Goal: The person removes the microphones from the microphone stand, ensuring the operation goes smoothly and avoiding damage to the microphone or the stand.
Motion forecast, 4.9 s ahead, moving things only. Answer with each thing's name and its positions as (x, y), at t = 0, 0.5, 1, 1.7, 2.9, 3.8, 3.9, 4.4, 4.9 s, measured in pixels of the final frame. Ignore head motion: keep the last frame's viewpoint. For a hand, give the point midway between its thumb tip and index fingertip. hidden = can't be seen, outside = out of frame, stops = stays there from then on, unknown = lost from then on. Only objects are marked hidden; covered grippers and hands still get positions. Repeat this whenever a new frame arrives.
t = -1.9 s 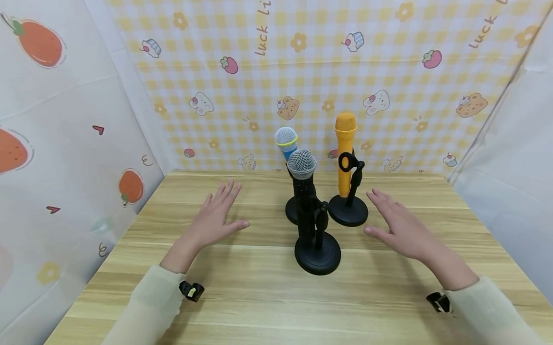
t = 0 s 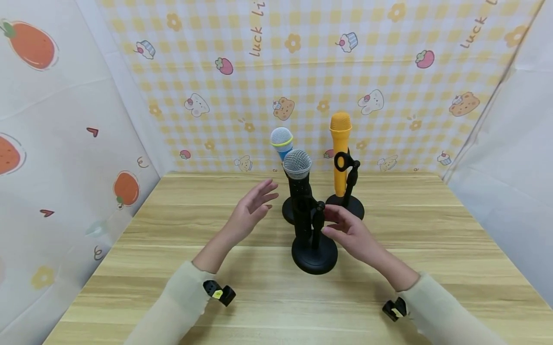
left hand: (268, 192) (272, 189) (277, 186) (286, 180) (299, 180) stops

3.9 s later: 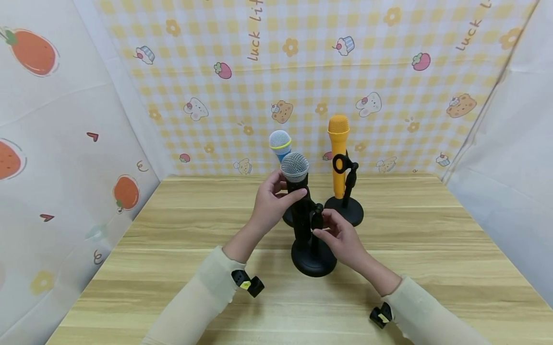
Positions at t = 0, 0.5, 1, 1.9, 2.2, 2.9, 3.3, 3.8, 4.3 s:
left hand: (298, 181) (297, 180) (295, 180) (293, 180) (293, 180) (292, 180) (292, 179) (290, 178) (286, 178)

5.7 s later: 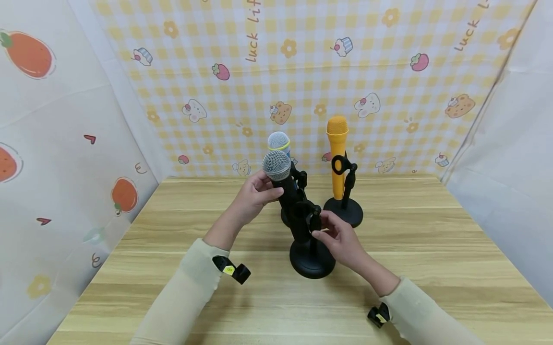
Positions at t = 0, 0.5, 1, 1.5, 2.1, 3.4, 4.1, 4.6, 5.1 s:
black microphone with silver mesh head: (289, 196) (288, 195) (270, 190) (256, 188) (253, 195) (226, 205) (212, 218) (203, 224) (192, 231)
left hand: (280, 181) (279, 180) (265, 169) (247, 166) (244, 174) (216, 183) (202, 193) (193, 195) (182, 202)

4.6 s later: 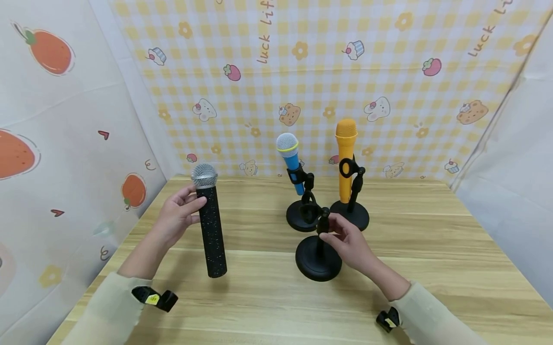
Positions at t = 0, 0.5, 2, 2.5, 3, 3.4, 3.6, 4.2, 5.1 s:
black microphone with silver mesh head: (211, 221) (200, 228) (165, 250) (159, 254) (155, 256) (151, 257) (150, 258) (146, 262) (145, 265)
left hand: (202, 193) (191, 199) (160, 218) (155, 224) (152, 226) (150, 227) (150, 228) (153, 231) (153, 232)

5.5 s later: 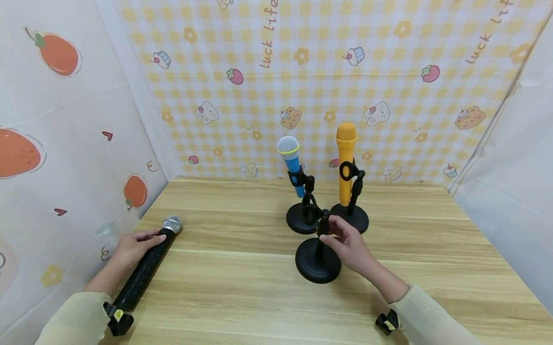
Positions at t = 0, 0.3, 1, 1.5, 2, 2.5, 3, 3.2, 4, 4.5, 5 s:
black microphone stand with round base: (321, 244) (320, 245) (320, 244) (315, 241) (297, 231) (275, 216) (261, 205) (258, 202) (256, 197) (257, 193) (258, 193)
right hand: (319, 231) (319, 231) (318, 230) (314, 228) (295, 219) (272, 206) (254, 193) (252, 188) (249, 184) (251, 180) (251, 180)

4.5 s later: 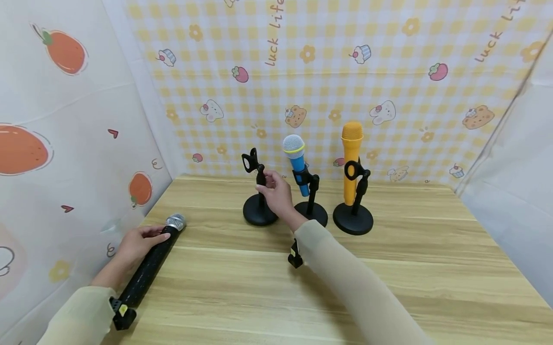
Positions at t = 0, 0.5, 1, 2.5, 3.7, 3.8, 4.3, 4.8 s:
right hand: (255, 179) (255, 178) (254, 178) (258, 179) (260, 196) (260, 198) (273, 204) (294, 201)

